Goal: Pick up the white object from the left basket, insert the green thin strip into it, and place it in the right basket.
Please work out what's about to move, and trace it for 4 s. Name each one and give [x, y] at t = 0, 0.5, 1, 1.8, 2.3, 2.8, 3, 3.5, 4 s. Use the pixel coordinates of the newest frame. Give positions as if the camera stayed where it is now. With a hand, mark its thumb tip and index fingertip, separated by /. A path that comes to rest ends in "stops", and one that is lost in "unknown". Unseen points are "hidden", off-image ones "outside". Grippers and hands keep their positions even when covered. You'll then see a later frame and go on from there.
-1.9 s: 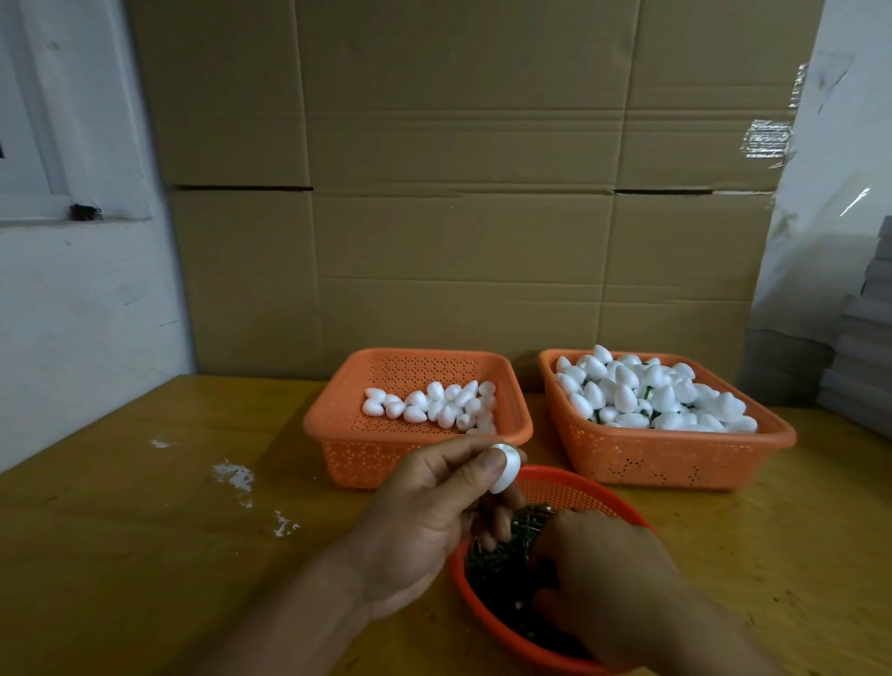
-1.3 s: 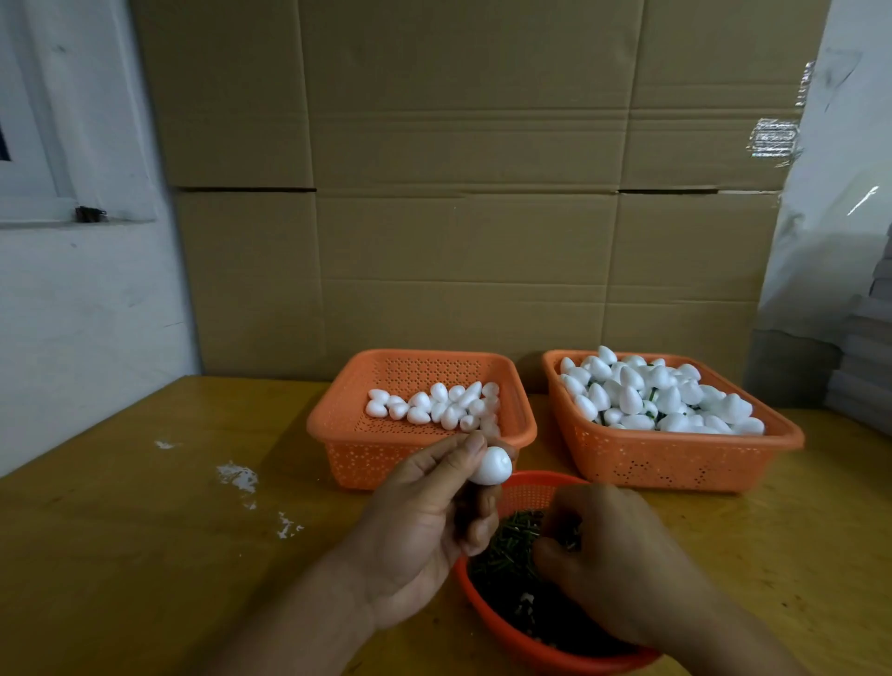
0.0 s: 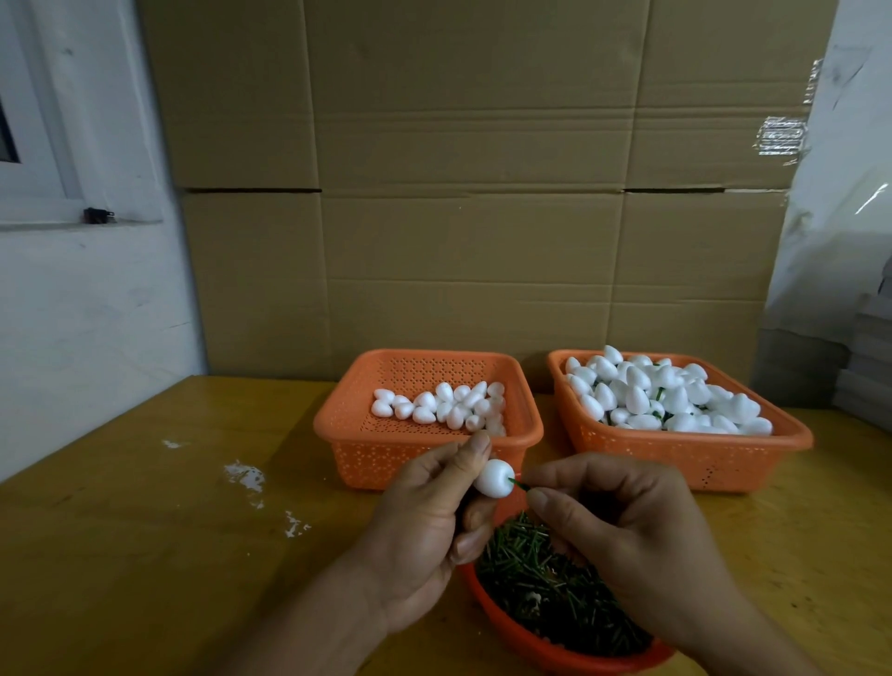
white foam bud: [495, 478] [496, 482] [499, 487] [510, 458] [511, 456] [516, 458] [550, 430] [675, 363] hidden
left hand: [491, 440]/[504, 489] [493, 444]/[505, 490] [498, 446]/[508, 490] [509, 476]/[526, 463] [521, 465]/[534, 466] [526, 469]/[540, 487] [528, 486]/[536, 435] [551, 510]/[552, 516] [556, 522]/[556, 512]
right hand: [535, 507]/[520, 485] [532, 506]/[522, 498] [519, 509]/[518, 509] [526, 494]/[523, 489] [520, 499]/[516, 500] [525, 493]/[518, 499] [554, 463]/[552, 475] [683, 379]/[677, 388] [659, 368]/[678, 398]

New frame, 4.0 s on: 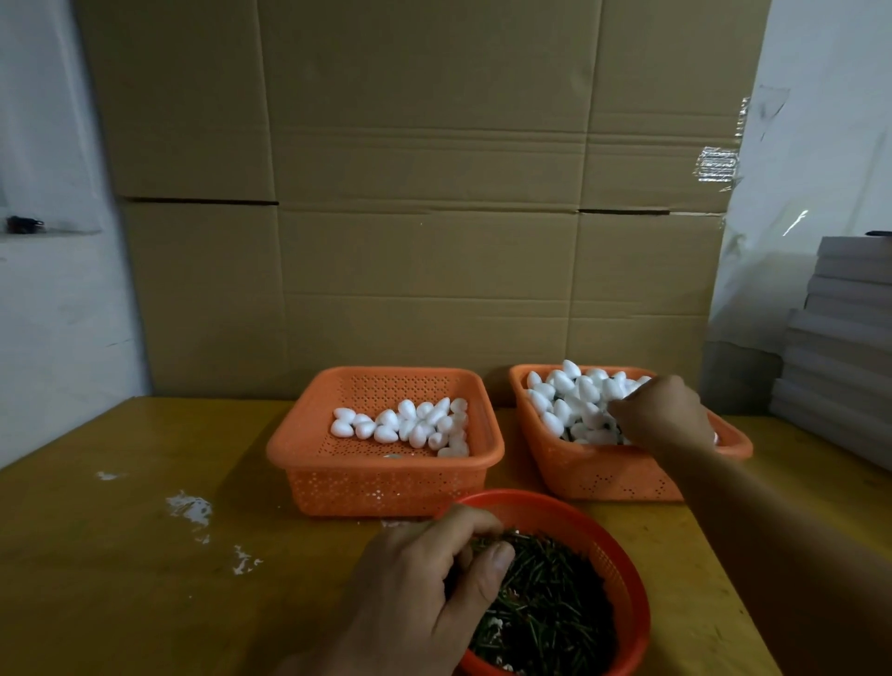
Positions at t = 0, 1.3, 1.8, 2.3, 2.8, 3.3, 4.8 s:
white foam bud: hidden hidden hidden hidden [452, 441] [475, 402] [466, 477]
left hand: [513, 550]/[514, 537] [394, 387]/[406, 395] [420, 470]/[407, 433] [430, 482]/[438, 434] [452, 456]/[454, 440] [472, 421]/[473, 394] [464, 466]/[478, 459]
right hand: [613, 383]/[631, 412] [559, 496]/[532, 481] [559, 498]/[532, 483] [565, 493]/[538, 479] [571, 492]/[544, 478] [564, 495]/[541, 479] [513, 564]/[500, 558]

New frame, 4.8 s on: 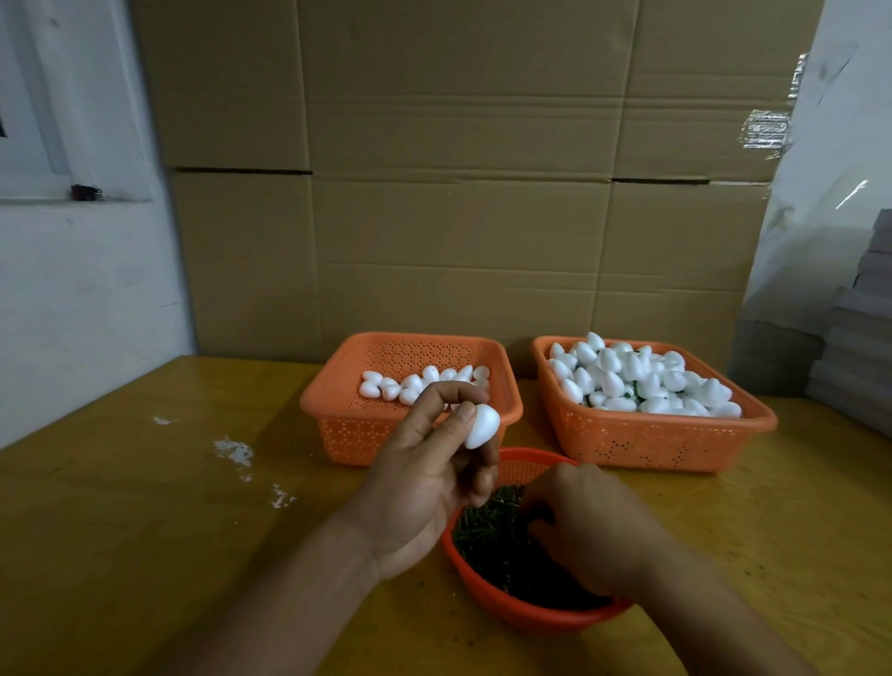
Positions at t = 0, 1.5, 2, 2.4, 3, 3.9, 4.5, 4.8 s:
white foam bud: [482, 425] [472, 438] [473, 439] [476, 441] [480, 441] [494, 424] [491, 425] [537, 396]
left hand: [480, 415]/[494, 410] [462, 399]/[502, 440] [464, 397]/[500, 445] [466, 398]/[503, 444] [462, 392]/[505, 440] [509, 429]/[516, 455] [512, 433]/[520, 447] [510, 431]/[528, 418]
right hand: [525, 513]/[513, 508] [522, 448]/[525, 455] [513, 470]/[512, 456] [508, 465]/[505, 450] [506, 462]/[500, 448] [510, 455]/[504, 453] [506, 453]/[507, 455] [543, 421]/[544, 423]

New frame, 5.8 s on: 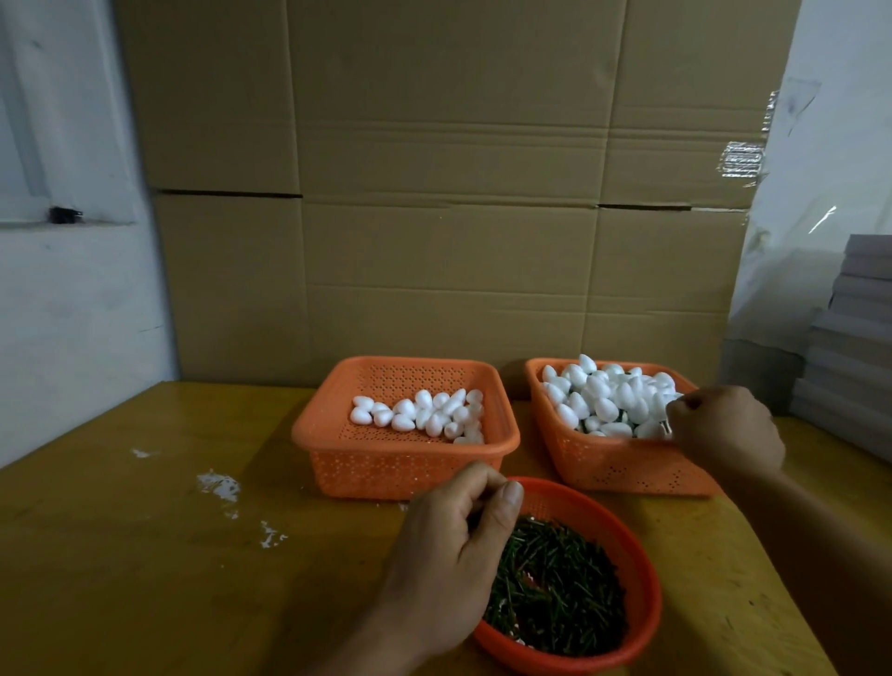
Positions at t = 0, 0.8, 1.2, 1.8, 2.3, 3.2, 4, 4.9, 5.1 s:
white foam bud: hidden hidden hidden hidden [492, 405] [504, 486] [495, 475] [478, 469] [482, 473]
left hand: [525, 493]/[523, 520] [446, 396]/[446, 399] [461, 438]/[477, 422] [480, 436]/[466, 433] [497, 421]/[508, 393] [529, 511]/[530, 471] [498, 462]/[513, 435] [476, 441]/[494, 473] [481, 442]/[493, 480]
right hand: [678, 406]/[677, 417] [571, 457]/[560, 458] [562, 487]/[551, 480] [561, 494]/[550, 487] [553, 497]/[541, 486] [492, 598]/[505, 576] [520, 545]/[543, 568] [527, 490]/[534, 498] [530, 487]/[518, 471]

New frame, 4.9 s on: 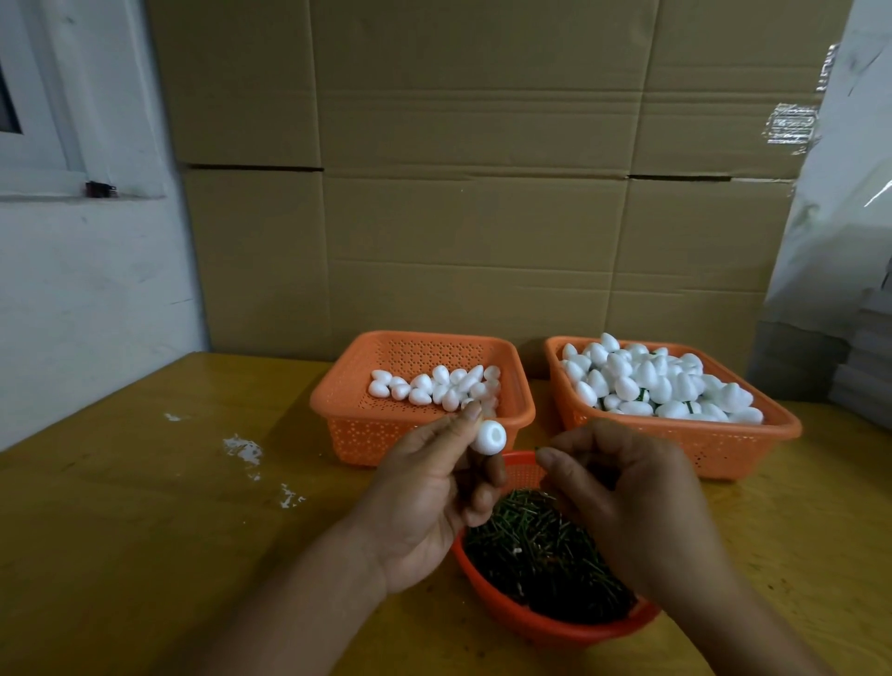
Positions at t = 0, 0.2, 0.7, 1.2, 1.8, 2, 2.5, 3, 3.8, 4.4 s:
white foam bud: [488, 438] [491, 442] [492, 446] [497, 453] [509, 434] [511, 431] [506, 437] [617, 365] hidden hidden
thin green stem: hidden [529, 439] [513, 449] [512, 455] hidden hidden hidden hidden hidden hidden
left hand: [486, 410]/[504, 443] [491, 410]/[503, 450] [498, 411]/[504, 454] [504, 428]/[502, 454] [519, 440]/[526, 435] [518, 445]/[532, 432] [519, 442]/[524, 446] [506, 445]/[517, 444] [513, 451]/[494, 495] [458, 405]/[458, 427]
right hand: [537, 461]/[544, 468] [540, 457]/[528, 441] [525, 473]/[511, 454] [516, 477]/[509, 459] [523, 462]/[523, 465] [524, 466]/[518, 469] [518, 463]/[516, 469] [627, 385]/[625, 392] [663, 382]/[674, 395] [566, 455]/[554, 452]

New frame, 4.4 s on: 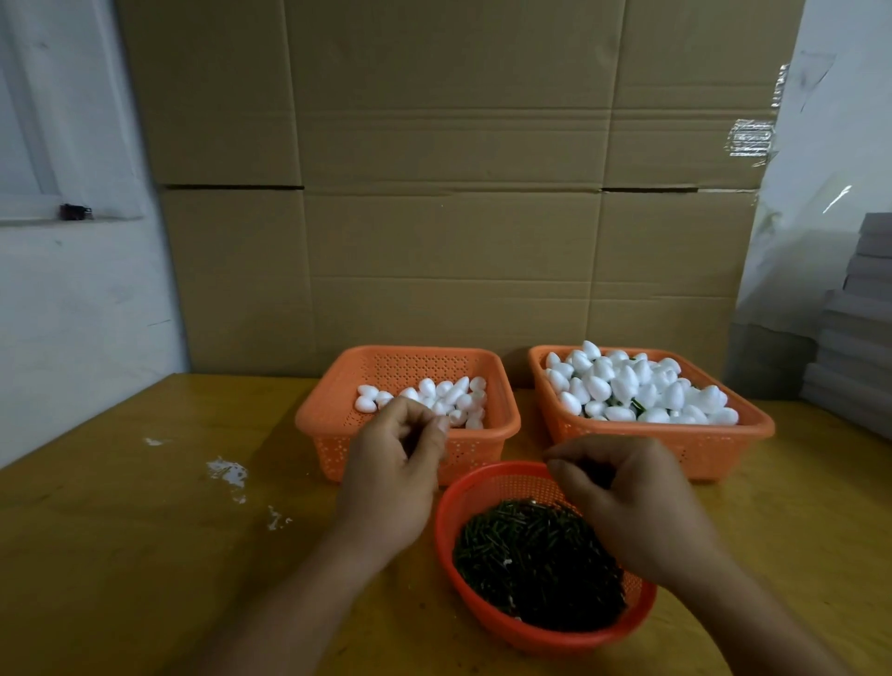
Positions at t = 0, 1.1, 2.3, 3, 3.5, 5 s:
white foam bud: hidden hidden [494, 402] [510, 469] [532, 479] [480, 440]
left hand: [443, 418]/[444, 441] [487, 436]/[483, 388] [491, 420]/[515, 386] [516, 472]/[540, 434] [540, 506]/[557, 465] [480, 417]/[501, 434]
right hand: [551, 464]/[539, 461] [553, 471]/[540, 461] [537, 486]/[528, 481] [496, 558]/[513, 536] [517, 566]/[522, 534] [535, 465]/[532, 445]

